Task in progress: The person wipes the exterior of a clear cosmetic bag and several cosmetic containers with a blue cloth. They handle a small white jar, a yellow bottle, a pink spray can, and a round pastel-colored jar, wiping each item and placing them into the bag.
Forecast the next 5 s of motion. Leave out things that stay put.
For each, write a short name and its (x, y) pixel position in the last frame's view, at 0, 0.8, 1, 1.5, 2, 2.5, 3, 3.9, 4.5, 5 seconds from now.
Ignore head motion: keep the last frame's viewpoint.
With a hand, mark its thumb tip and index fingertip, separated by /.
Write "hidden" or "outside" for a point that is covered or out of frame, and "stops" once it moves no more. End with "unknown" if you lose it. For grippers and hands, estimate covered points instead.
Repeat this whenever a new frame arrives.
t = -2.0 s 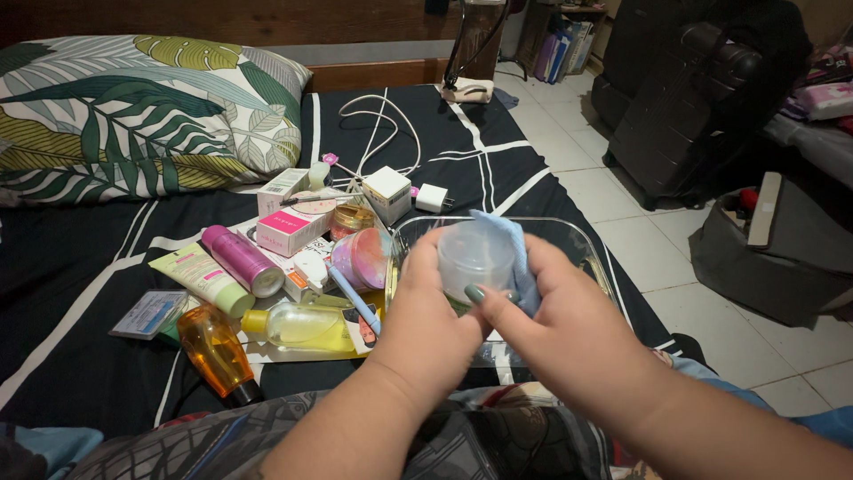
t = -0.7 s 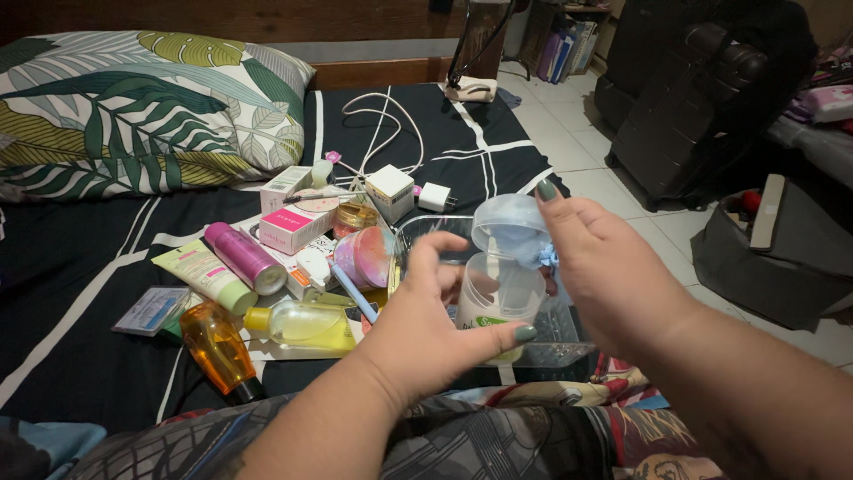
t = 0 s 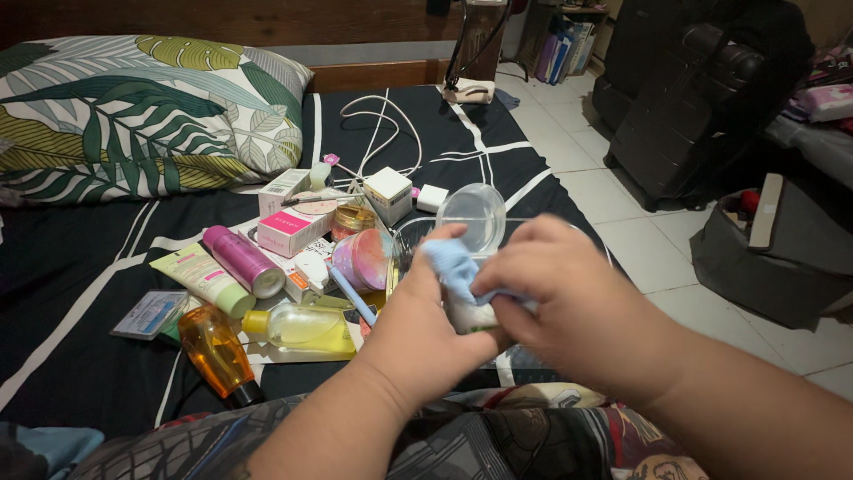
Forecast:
blue cloth: (456, 271) (469, 293) (471, 299) (475, 292) (482, 281) (488, 220) (490, 227) (504, 217) (500, 250) (511, 249)
clear plastic jar with flip lid: (471, 293) (478, 284) (478, 285) (479, 290) (478, 295) (490, 296) stops
left hand: (512, 339)/(462, 227) (505, 335)/(469, 221) (503, 334)/(467, 221) (494, 337)/(466, 226) (502, 341)/(458, 226) (507, 347)/(443, 202) (511, 351)/(444, 209) (513, 351)/(461, 214) (507, 353)/(462, 214) (509, 345)/(454, 207)
right hand: (496, 311)/(478, 295) (471, 344)/(484, 324) (466, 335)/(505, 342) (455, 347)/(489, 347) (489, 283)/(485, 291) (504, 255)/(496, 233) (506, 267)/(493, 241) (494, 279)/(477, 231) (506, 273)/(491, 211) (502, 275)/(490, 215)

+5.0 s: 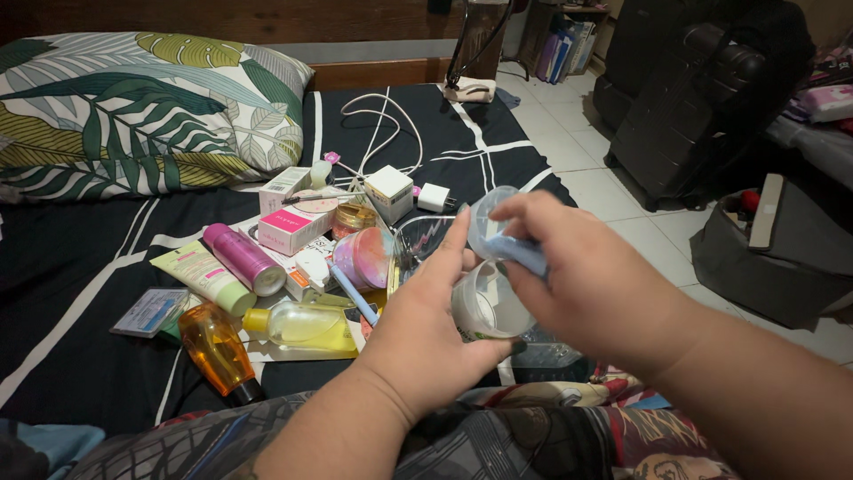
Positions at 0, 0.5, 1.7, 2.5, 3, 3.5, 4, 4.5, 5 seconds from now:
blue cloth: (517, 249) (512, 242) (521, 252) (515, 254) (511, 245) (510, 238) (495, 267) (493, 281) (502, 281)
clear plastic jar with flip lid: (492, 301) (493, 302) (492, 300) (495, 304) (489, 300) (489, 297) (470, 288) (470, 288) (477, 292)
left hand: (514, 346)/(459, 207) (512, 347)/(468, 205) (514, 344)/(455, 209) (517, 346)/(458, 204) (509, 345)/(454, 205) (512, 342)/(451, 204) (487, 331)/(432, 203) (480, 340)/(458, 217) (400, 296)/(395, 243)
right hand: (507, 275)/(496, 215) (515, 277)/(496, 211) (524, 282)/(517, 212) (535, 275)/(519, 211) (521, 278)/(511, 218) (509, 272)/(512, 213) (494, 324)/(472, 305) (499, 337)/(474, 326) (508, 321)/(482, 307)

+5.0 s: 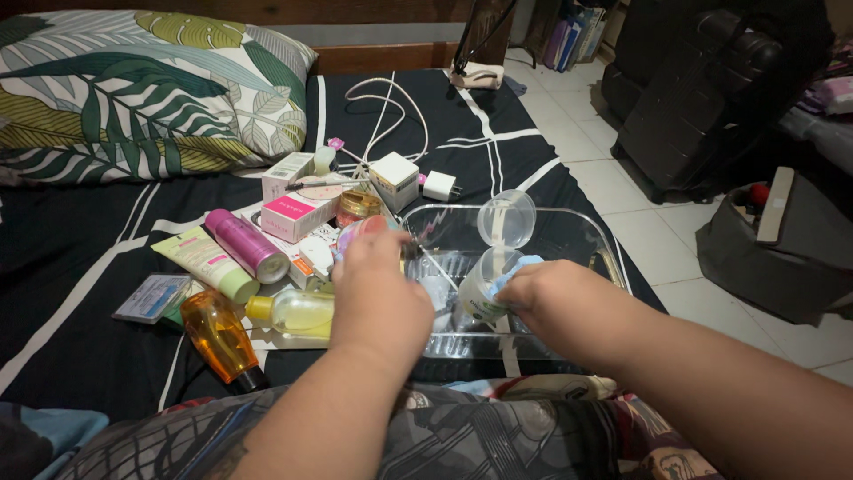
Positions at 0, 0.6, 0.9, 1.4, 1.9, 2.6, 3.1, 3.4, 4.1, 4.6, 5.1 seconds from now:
blue cloth: (512, 273) (489, 284) (479, 285) (460, 281) (449, 273) (462, 271) (460, 280) (476, 239) (454, 290) hidden hidden
clear plastic jar with flip lid: (486, 284) (471, 290) (462, 292) (446, 290) (441, 288) (450, 286) stops
clear cosmetic bag: (510, 289) (521, 298) (523, 300) (520, 299) (516, 299) (538, 297) stops
small white correction tape dispenser: (316, 253) (316, 253) (316, 253) (316, 253) (316, 253) (325, 243) (328, 244) (365, 222) (438, 283) (452, 274) (461, 271)
left hand: (409, 287)/(404, 233) (418, 311)/(411, 298) (419, 318)/(410, 301) (419, 325)/(416, 316) (424, 327)/(414, 314) (326, 270)/(333, 258) (312, 250)/(312, 249) (341, 216)/(331, 215) (429, 257)/(449, 262) (388, 335)/(379, 315) (398, 332)/(393, 330)
right hand: (518, 313)/(491, 299) (499, 319)/(476, 305) (500, 321)/(469, 307) (487, 317)/(448, 303) (470, 300)/(434, 282) (489, 273)/(465, 254) (486, 278)/(462, 265) (502, 235)/(479, 221) (456, 319)/(436, 258) (469, 303)/(447, 260) (472, 297)/(447, 254)

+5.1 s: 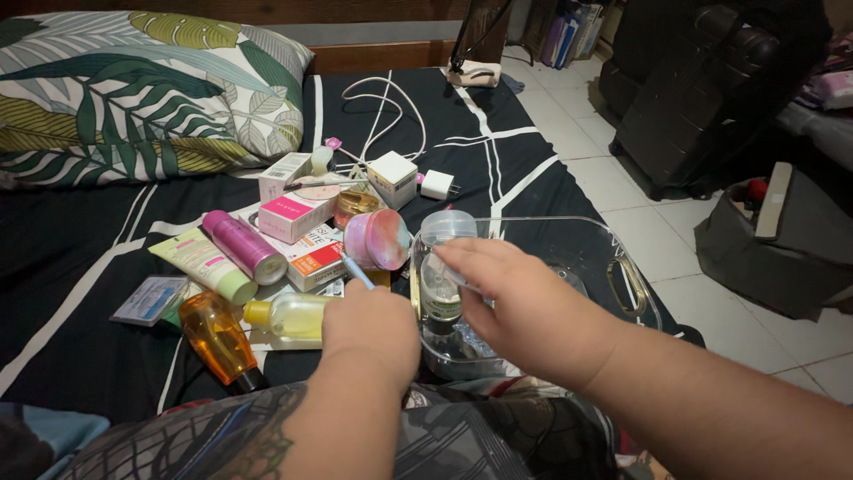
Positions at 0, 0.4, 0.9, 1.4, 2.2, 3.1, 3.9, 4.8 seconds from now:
blue cloth: hidden hidden (494, 262) (465, 239) (466, 251) (507, 227) (514, 236) (487, 256)
small white correction tape dispenser: (452, 271) (459, 265) (480, 254) (462, 266) (459, 271) (488, 266) (491, 266) (461, 223)
left hand: (392, 332)/(387, 329) (386, 349)/(392, 344) (430, 251)/(432, 236) (439, 244)/(454, 246) (441, 239)/(465, 239) (477, 261)/(492, 253) (487, 265)/(476, 263) (462, 240)/(471, 226)
right hand: (465, 296)/(439, 253) (467, 288)/(441, 241) (476, 273)/(461, 230) (480, 259)/(463, 208) (489, 268)/(466, 248) (521, 214)/(506, 219) (525, 228)/(517, 235) (499, 269)/(477, 252)

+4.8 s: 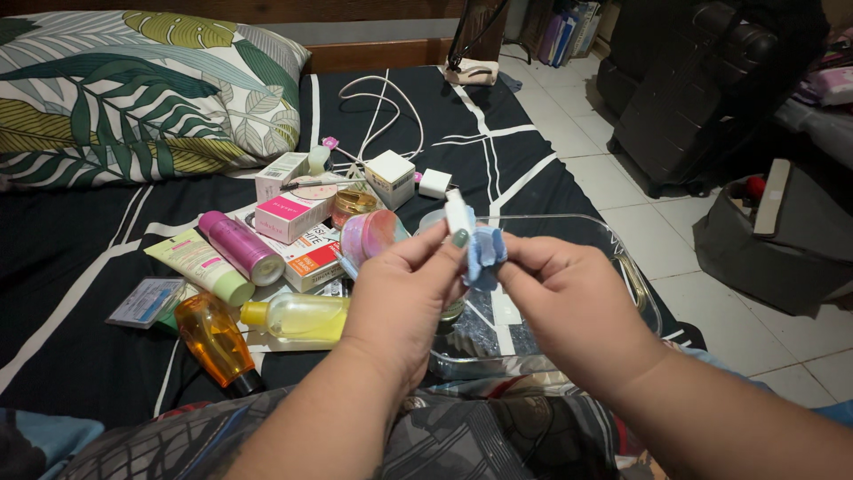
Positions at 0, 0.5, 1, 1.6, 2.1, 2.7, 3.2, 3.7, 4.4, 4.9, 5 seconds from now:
blue cloth: (485, 253) (510, 229) (496, 249) (504, 249) (512, 239) (527, 241) (526, 242) (505, 249) (492, 254) (491, 248) (491, 247)
small white correction tape dispenser: (458, 220) (488, 250) (467, 221) (488, 241) (483, 239) (496, 235) (501, 243) (488, 228) (472, 226) stops
left hand: (460, 237)/(469, 223) (501, 268)/(510, 251) (460, 248)/(462, 228) (489, 263)/(487, 234) (493, 269)/(493, 239) (492, 261)/(500, 241) (487, 255)/(502, 249) (495, 256)/(500, 239) (476, 243)/(493, 254) (476, 242)/(495, 258) (480, 244)/(500, 261)
right hand: (497, 266)/(475, 250) (526, 236)/(518, 228) (513, 259)/(500, 251) (516, 264)/(501, 249) (523, 255)/(510, 241) (532, 247)/(511, 242) (547, 229)/(522, 229) (520, 250)/(506, 241) (515, 286)/(478, 251) (513, 284)/(479, 247) (515, 279)/(478, 243)

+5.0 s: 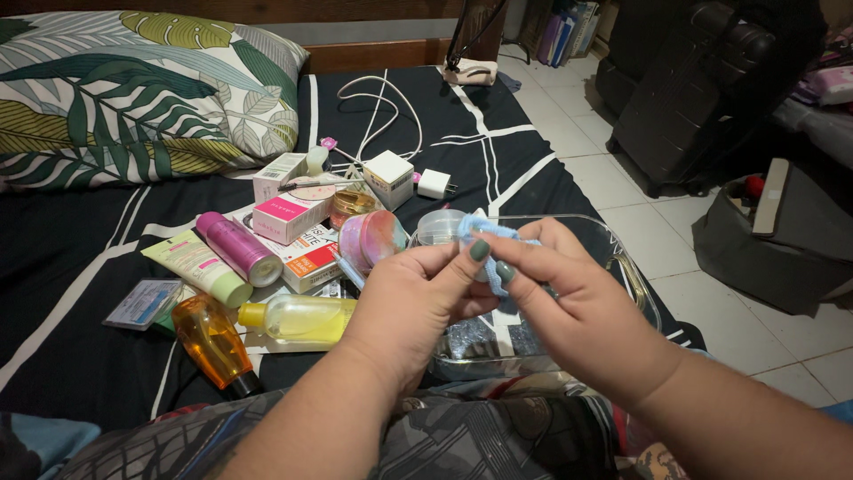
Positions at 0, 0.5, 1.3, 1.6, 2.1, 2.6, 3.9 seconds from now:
blue cloth: (489, 248) (501, 237) (509, 259) (515, 267) (499, 262) (508, 277) (495, 274)
small white correction tape dispenser: (475, 229) (480, 244) (489, 235) (483, 242) (471, 249) (426, 258) (445, 278)
light blue pen: (350, 272) (350, 272) (350, 272) (350, 272) (350, 272) hidden (386, 312)
left hand: (479, 245)/(498, 262) (489, 261)/(504, 253) (492, 255)/(509, 243) (498, 265)/(510, 249) (487, 264)/(497, 260) (423, 270)/(422, 246) (356, 300)/(358, 270)
right hand: (514, 280)/(476, 244) (510, 263)/(495, 222) (517, 258)/(490, 246) (515, 253)/(497, 256) (507, 273)/(488, 256) (510, 285)/(493, 267) (505, 289)/(483, 276)

